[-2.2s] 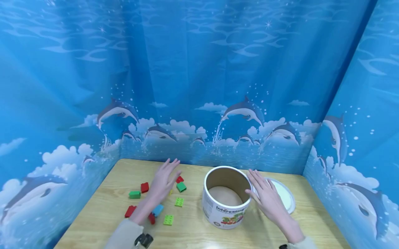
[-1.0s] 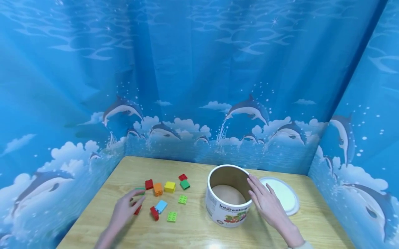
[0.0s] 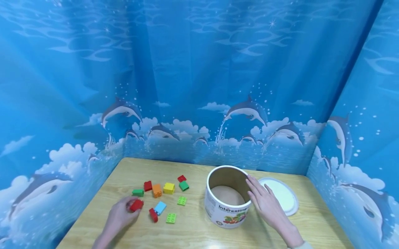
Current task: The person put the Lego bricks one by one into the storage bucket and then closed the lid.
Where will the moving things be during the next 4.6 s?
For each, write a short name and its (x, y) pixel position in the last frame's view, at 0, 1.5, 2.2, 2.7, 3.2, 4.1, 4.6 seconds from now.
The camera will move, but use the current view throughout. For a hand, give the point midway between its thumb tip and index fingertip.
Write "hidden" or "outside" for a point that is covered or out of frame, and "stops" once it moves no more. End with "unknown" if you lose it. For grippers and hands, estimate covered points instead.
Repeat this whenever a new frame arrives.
red Lego brick: (136, 205) (184, 175) (212, 172) (224, 176) (228, 179) (222, 197) (222, 197)
left hand: (137, 205) (186, 174) (214, 173) (227, 177) (230, 181) (227, 172) (216, 167)

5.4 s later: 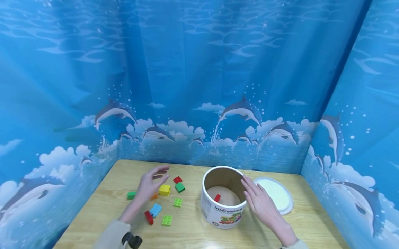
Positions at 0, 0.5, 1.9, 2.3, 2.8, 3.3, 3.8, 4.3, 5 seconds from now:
green Lego brick: (132, 196) (132, 196) (144, 184) (156, 179) (177, 171) (196, 168) (214, 169) (225, 177) (218, 191)
left hand: (168, 172) (142, 183) (146, 182) (159, 178) (181, 171) (199, 169) (218, 170) (228, 177) (228, 179)

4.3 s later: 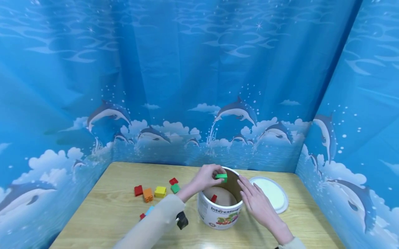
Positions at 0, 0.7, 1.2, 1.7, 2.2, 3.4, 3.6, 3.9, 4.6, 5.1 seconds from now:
green Lego brick: (221, 177) (214, 192) stops
red Lego brick: (138, 190) (138, 190) (138, 190) (138, 190) (138, 190) (138, 190) (138, 190) (138, 190) (137, 186) (147, 180)
left hand: (225, 178) (224, 179) (218, 172) (201, 168) (181, 169) (139, 188) (140, 188) (140, 190) (139, 187) (150, 180)

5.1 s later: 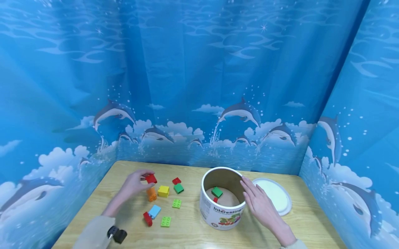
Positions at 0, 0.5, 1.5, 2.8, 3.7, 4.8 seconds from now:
red Lego brick: (151, 178) (164, 175) (204, 171) (228, 184) (224, 205) (224, 205)
left hand: (153, 179) (167, 176) (207, 172) (231, 186) (218, 171) (169, 180)

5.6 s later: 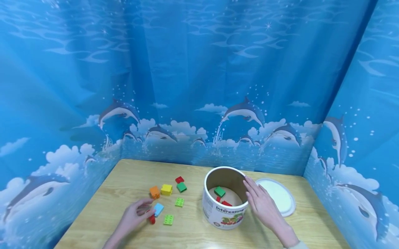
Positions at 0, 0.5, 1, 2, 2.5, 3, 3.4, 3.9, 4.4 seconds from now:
red Lego brick: (152, 219) (150, 215) (148, 207) (165, 181) (184, 174) (210, 172) (224, 177) (230, 183) (232, 197)
left hand: (154, 205) (153, 215) (152, 208) (168, 182) (188, 174) (214, 173) (228, 179) (233, 185) (233, 178)

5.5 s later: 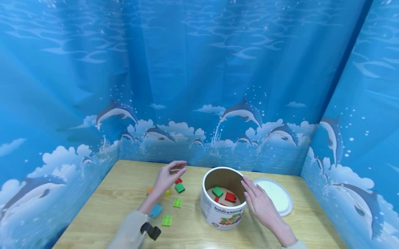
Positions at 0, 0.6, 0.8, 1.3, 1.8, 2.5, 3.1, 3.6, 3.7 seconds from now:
orange Lego brick: (150, 192) (150, 192) (150, 192) (152, 192) (152, 188) (162, 181) (174, 178) (187, 178) (191, 178)
left hand: (185, 166) (163, 179) (157, 185) (154, 191) (155, 188) (165, 180) (178, 179) (191, 179) (194, 179)

